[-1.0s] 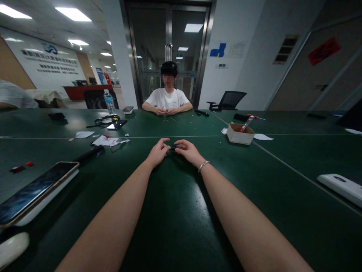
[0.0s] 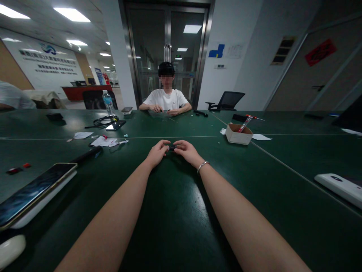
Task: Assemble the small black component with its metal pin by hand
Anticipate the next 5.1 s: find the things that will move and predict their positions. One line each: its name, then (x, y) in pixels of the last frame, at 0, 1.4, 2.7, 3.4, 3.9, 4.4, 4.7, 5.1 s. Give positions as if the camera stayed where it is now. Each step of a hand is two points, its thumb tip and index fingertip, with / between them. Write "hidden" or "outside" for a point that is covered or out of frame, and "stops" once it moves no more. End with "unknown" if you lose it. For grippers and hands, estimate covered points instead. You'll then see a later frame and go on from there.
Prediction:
left hand: (168, 146)/(170, 144) (167, 147)/(170, 144) (169, 147)/(169, 146) (166, 143)/(164, 148) (168, 143)/(167, 152) stops

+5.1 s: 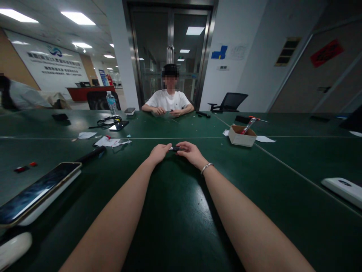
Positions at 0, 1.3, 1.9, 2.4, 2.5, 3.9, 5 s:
left hand: (172, 144)/(167, 153) (172, 149)/(173, 146) stops

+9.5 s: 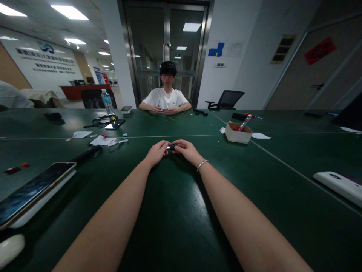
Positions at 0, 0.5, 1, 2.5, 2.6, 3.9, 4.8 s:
left hand: (167, 145)/(171, 145) (167, 147)/(170, 143) (170, 147)/(168, 147) (165, 141)/(166, 153) (166, 141)/(166, 152) (167, 144)/(169, 144) (166, 140)/(168, 145)

